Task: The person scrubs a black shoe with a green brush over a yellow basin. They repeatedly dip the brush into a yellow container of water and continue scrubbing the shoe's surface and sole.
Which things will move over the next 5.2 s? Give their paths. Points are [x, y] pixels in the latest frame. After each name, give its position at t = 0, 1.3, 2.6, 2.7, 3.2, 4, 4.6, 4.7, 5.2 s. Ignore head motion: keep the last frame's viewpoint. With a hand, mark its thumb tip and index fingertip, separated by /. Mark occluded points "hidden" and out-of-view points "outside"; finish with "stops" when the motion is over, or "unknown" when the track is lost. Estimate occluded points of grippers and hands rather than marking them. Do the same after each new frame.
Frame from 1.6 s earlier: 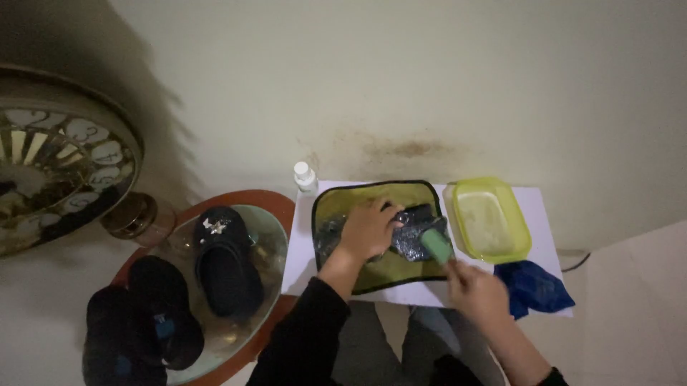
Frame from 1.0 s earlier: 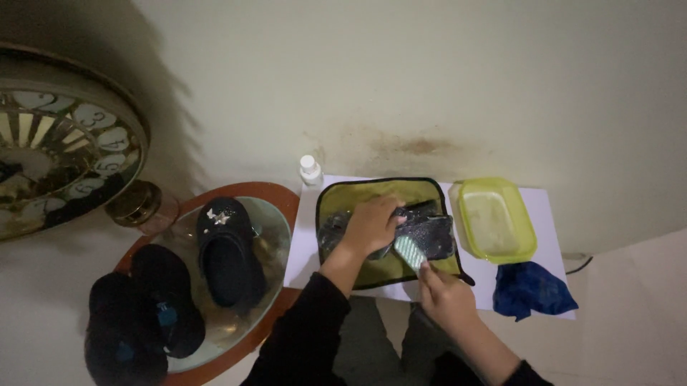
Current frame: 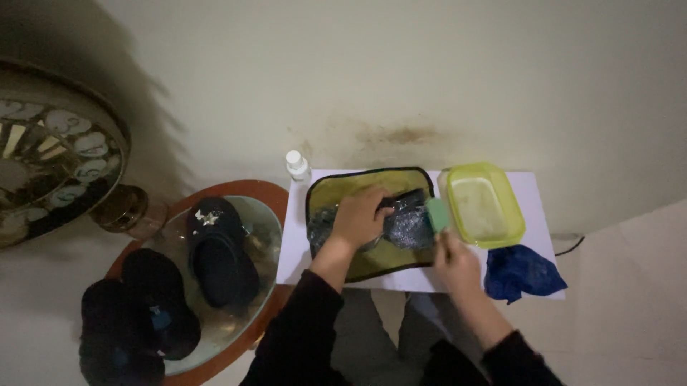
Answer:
green scrub brush: [438, 218] [442, 227] [483, 225] [480, 228] [482, 203] [448, 221] [417, 238] [416, 236] [401, 229]
soapy black clog shoe: [374, 223] [377, 221] [389, 210] [395, 222] stops
left hand: [392, 209]/[391, 196] [393, 207]/[391, 196] [380, 233]/[387, 222] [391, 235]/[393, 236] [434, 246]/[417, 229] [400, 205]/[398, 194] stops
right hand: [436, 241]/[442, 231] [455, 248]/[456, 248] [485, 249]/[487, 250] [482, 254]/[484, 249] [493, 220]/[491, 213] [411, 231]/[408, 230] [425, 231]/[426, 236] [423, 228]/[426, 237] [402, 231]/[404, 230]

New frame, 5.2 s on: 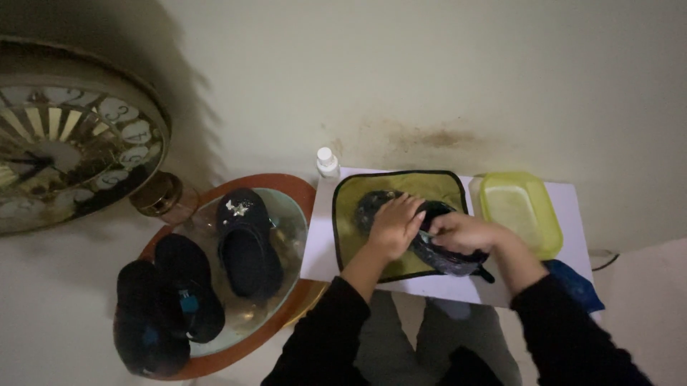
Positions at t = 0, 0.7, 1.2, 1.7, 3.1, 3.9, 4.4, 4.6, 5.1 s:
green scrub brush: [427, 236] [436, 236] [436, 230] [435, 223] [445, 215] [437, 237] [431, 227] [434, 228] [443, 230]
left hand: [425, 212]/[423, 200] [426, 209]/[424, 198] [440, 248]/[429, 200] [425, 255]/[424, 200] stops
right hand: [428, 239]/[430, 237] [455, 243]/[449, 243] [430, 230]/[427, 231] [451, 225]/[453, 229] [462, 219]/[466, 226] [454, 242]/[451, 241] [440, 226]/[444, 234] [428, 231]/[429, 232] [459, 234]/[460, 234]

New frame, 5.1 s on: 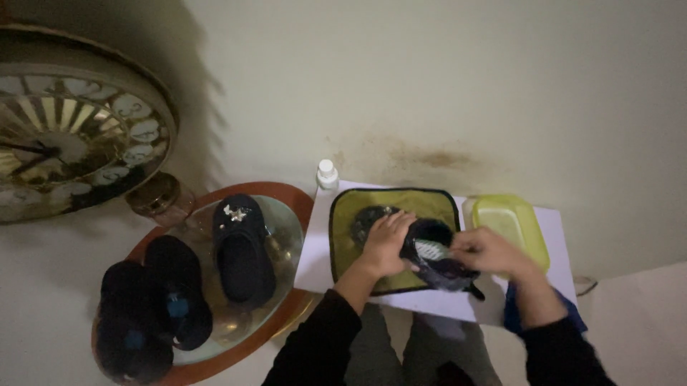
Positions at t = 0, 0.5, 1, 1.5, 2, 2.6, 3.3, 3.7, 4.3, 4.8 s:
green scrub brush: [435, 251] [435, 284] [432, 257] [425, 252] [423, 252] [432, 235] [438, 242] [439, 251] [459, 267] [466, 272]
right hand: [451, 256]/[452, 256] [454, 278]/[455, 280] [449, 260]/[446, 261] [435, 260]/[435, 260] [427, 250]/[426, 252] [453, 251]/[442, 243] [458, 259]/[451, 253] [458, 263]/[454, 259] [487, 272]/[479, 274] [493, 276]/[486, 276]

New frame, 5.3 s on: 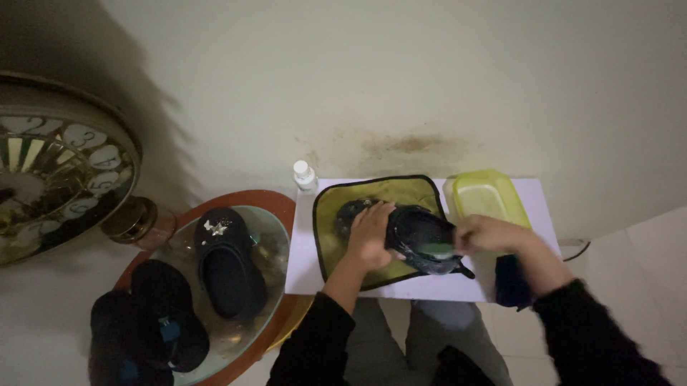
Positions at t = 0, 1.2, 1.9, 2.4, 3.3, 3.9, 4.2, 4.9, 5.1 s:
green scrub brush: [439, 250] [444, 228] [448, 230] [451, 229] [430, 220] [431, 217] [415, 223] [411, 231] [410, 234]
right hand: [464, 250]/[455, 249] [461, 235]/[462, 229] [475, 244]/[470, 240] [487, 244]/[474, 237] [462, 237]/[447, 226] [463, 236]/[452, 223] [425, 235]/[422, 229] [410, 235]/[409, 238] [424, 233]/[428, 232]

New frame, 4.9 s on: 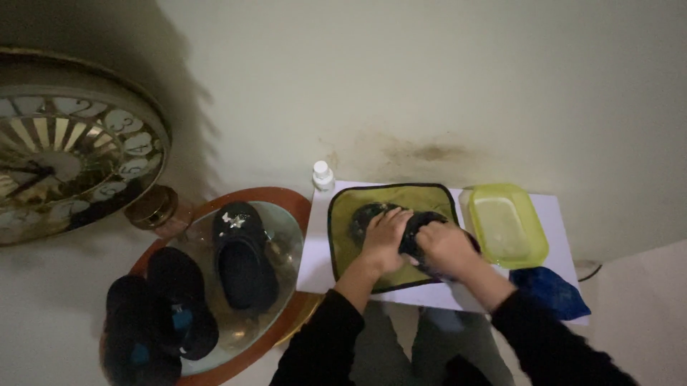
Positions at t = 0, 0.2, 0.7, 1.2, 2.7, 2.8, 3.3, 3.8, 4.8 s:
green scrub brush: [426, 239] [425, 241] [445, 238] [455, 237] [490, 223] [504, 228] [528, 225] [483, 235] [471, 246]
left hand: [415, 260]/[411, 215] [416, 261]/[411, 214] [416, 262]/[410, 214] [419, 268]/[412, 216] [416, 266]/[411, 221] [418, 268]/[411, 219] [420, 269]/[409, 220] [419, 265]/[410, 217] [427, 267]/[411, 217]
right hand: [425, 242]/[424, 245] [439, 241]/[444, 240] [463, 243]/[465, 236] [470, 245]/[481, 248] [493, 239]/[497, 233] [516, 242]/[519, 238] [535, 240]/[546, 246] [507, 244]/[500, 233] [494, 261]/[491, 258]

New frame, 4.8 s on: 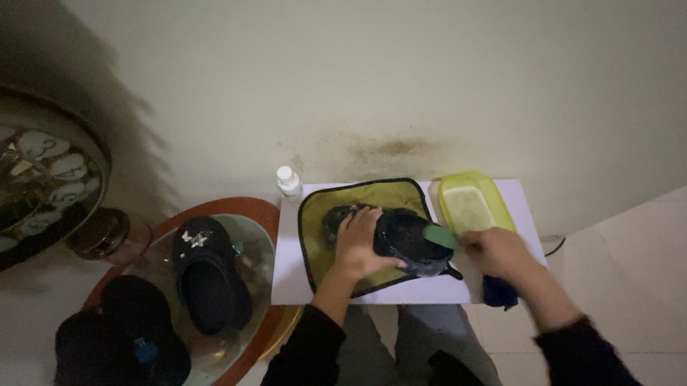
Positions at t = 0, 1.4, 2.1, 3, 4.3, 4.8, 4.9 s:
green scrub brush: [442, 237] [434, 235] [420, 250] [425, 264] hidden hidden [406, 243]
right hand: [465, 250]/[462, 247] [452, 253]/[452, 244] [438, 251]/[438, 250] [444, 261]/[445, 264] [389, 243]/[391, 247] [400, 245]/[393, 242] [419, 243]/[408, 240]

